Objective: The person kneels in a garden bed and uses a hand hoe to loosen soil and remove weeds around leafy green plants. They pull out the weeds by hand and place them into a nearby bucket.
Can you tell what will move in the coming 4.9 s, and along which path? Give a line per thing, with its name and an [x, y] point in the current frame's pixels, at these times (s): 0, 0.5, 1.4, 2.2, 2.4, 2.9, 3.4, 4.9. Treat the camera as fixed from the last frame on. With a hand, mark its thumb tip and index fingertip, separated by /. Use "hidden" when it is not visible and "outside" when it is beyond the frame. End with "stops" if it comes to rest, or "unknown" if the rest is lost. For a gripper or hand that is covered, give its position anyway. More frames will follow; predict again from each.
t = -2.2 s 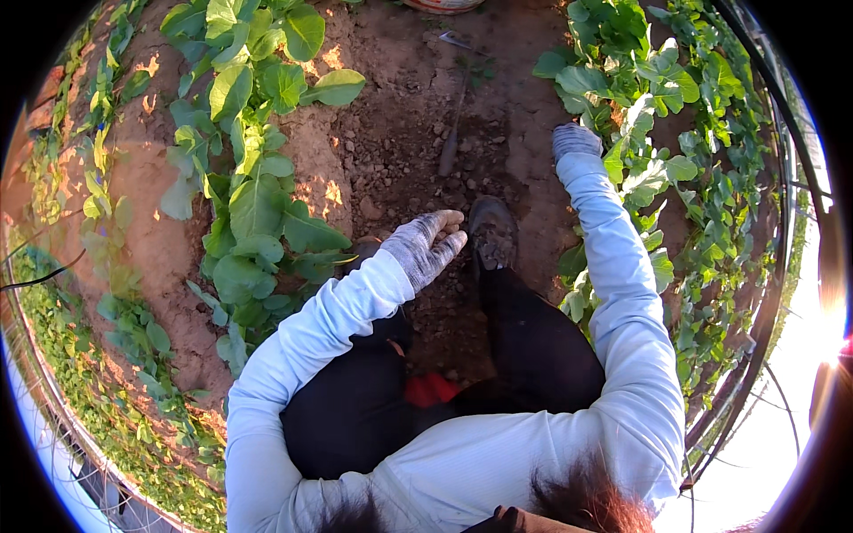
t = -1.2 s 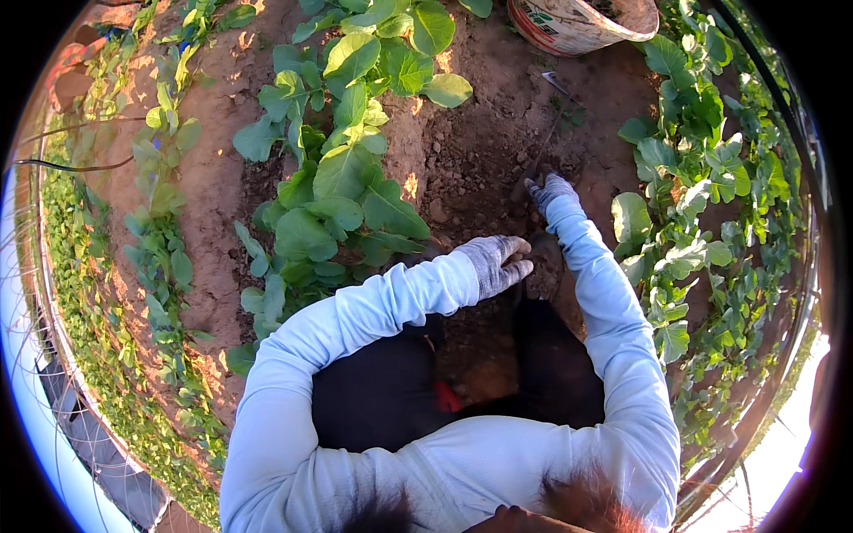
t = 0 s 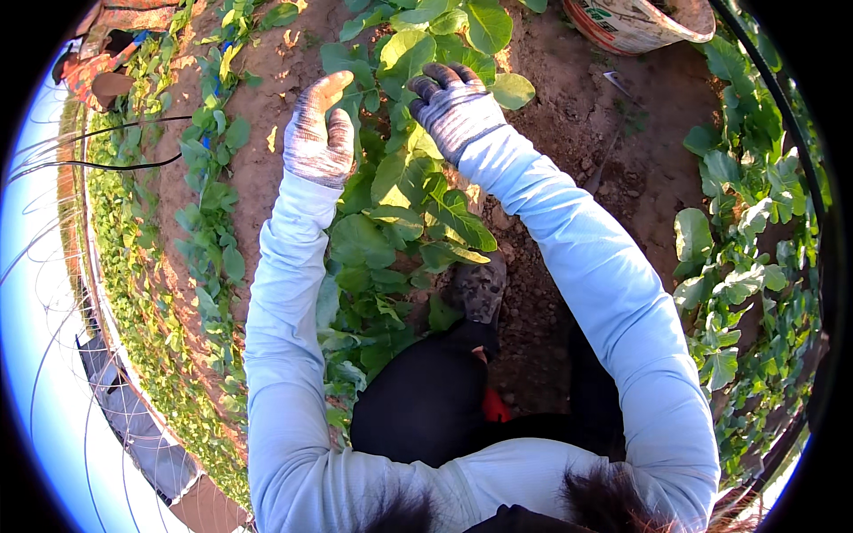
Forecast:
left hand: [341, 110]/[348, 81] [377, 130]/[374, 118] [375, 134]/[370, 123] [382, 132]/[370, 122] [360, 142]/[352, 131] [362, 116]/[366, 105] [444, 90]/[490, 89] [374, 268]/[378, 241]
right hand: [427, 114]/[413, 95] [469, 117]/[464, 104] [462, 115]/[455, 94] [460, 117]/[459, 102] [457, 121]/[458, 107] [465, 124]/[464, 108] [469, 139]/[462, 110] [555, 185]/[554, 188]

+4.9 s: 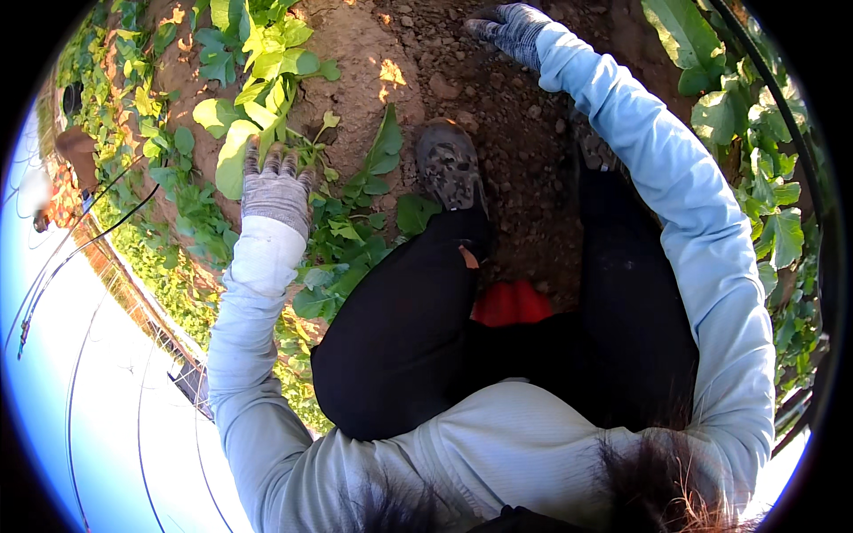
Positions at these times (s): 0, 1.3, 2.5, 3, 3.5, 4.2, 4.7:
metal hand hoe: hidden outside [623, 44] outside outside outside [556, 16]
left hand: [305, 199]/[305, 171] [491, 247]/[512, 178] [488, 258]/[515, 179] [477, 245]/[496, 166] [480, 248]/[506, 168] [505, 231]/[531, 155] [492, 233]/[515, 159]
right hand: [473, 27]/[482, 32] outside [622, 104]/[636, 105] outside outside [551, 0]/outside [581, 87]/[591, 76]

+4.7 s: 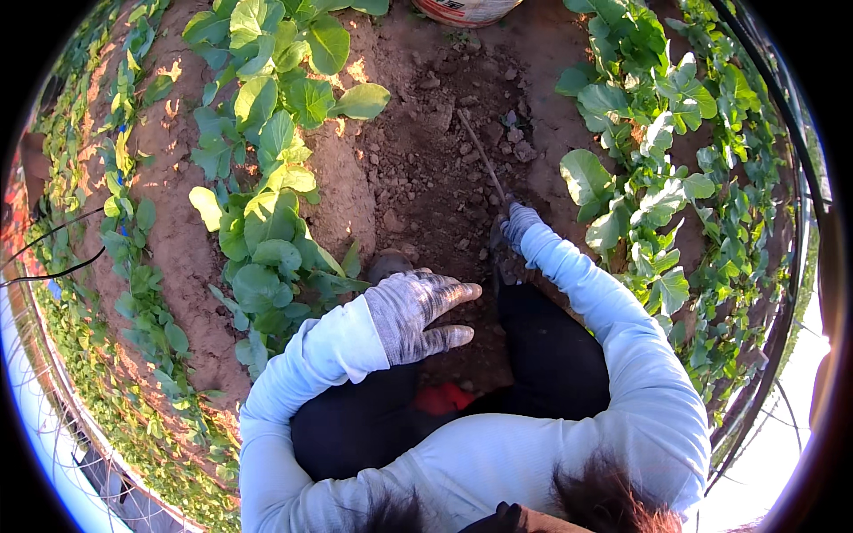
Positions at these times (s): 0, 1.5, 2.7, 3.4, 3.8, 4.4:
metal hand hoe: [485, 160] [435, 153] [444, 75] [506, 101] [514, 100] [472, 137]
right hand: [499, 219]/[507, 208] [471, 183]/[462, 190] [460, 111]/[463, 117] [514, 141]/[519, 145] [517, 145]/[521, 146] [487, 201]/[486, 194]

